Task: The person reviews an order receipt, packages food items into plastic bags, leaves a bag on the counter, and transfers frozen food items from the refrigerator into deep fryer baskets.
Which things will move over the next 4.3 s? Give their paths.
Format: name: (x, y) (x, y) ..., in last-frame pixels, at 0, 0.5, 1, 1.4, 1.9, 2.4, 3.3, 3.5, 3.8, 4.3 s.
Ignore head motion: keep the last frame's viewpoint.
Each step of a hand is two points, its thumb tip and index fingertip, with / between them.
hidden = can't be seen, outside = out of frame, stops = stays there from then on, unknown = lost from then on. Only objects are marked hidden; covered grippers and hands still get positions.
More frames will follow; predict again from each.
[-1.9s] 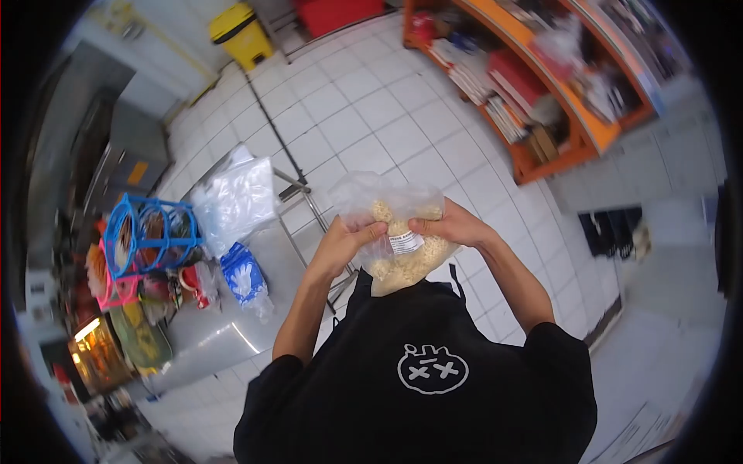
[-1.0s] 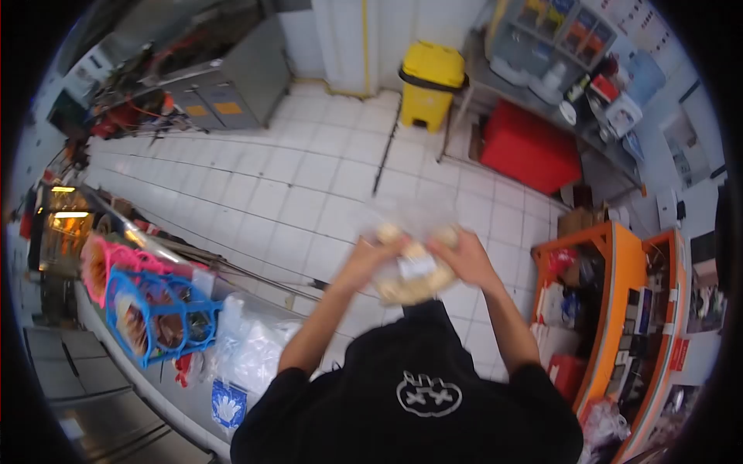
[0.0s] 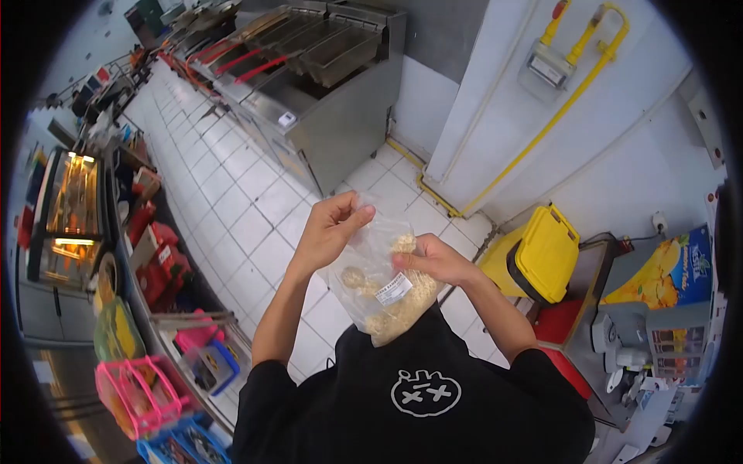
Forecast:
clear plastic bag of breaded nuggets: (383, 278) (373, 93) (354, 43) stops
breaded nugget: (404, 244) (370, 105) (347, 55) (355, 53) (353, 55) (351, 62) (351, 55) stops
left hand: (371, 211)/(362, 223) (359, 79)/(354, 81) (347, 44)/(348, 46) (345, 38)/(347, 42) (344, 34)/(347, 40) (349, 32)/(351, 38) (348, 34)/(349, 33) (349, 35)/(348, 36) stops
right hand: (394, 258)/(388, 264) (371, 77)/(369, 91) (353, 30)/(350, 39) (348, 29)/(346, 38) (355, 31)/(350, 40) (353, 36)/(346, 44) (346, 30)/(346, 36) stops

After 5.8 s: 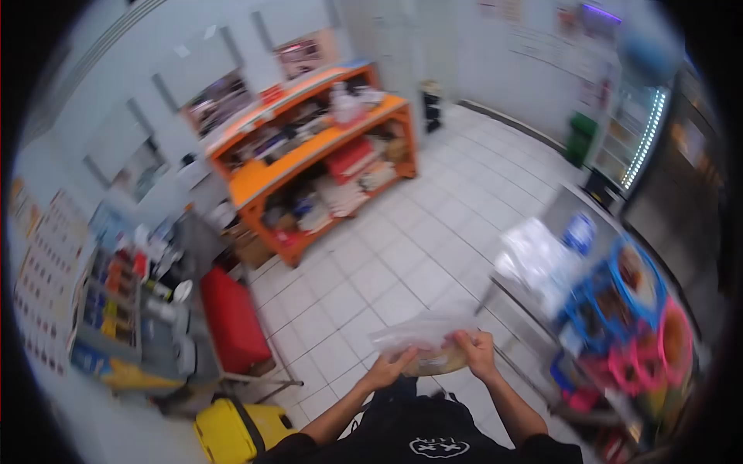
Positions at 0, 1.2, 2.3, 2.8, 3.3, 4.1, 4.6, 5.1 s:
clear plastic bag of breaded nuggets: (430, 345) (534, 107) (666, 165) (682, 175) (695, 178) hidden hidden hidden
left hand: (414, 352)/(426, 350) (527, 96)/(527, 105) (665, 158)/(663, 164) (681, 169)/(681, 175) (694, 171)/(693, 177) unknown
right hand: (457, 334)/(446, 339) (548, 129)/(553, 132) (611, 241)/(609, 241) (703, 204)/(703, 206) (705, 186)/(707, 189) unknown

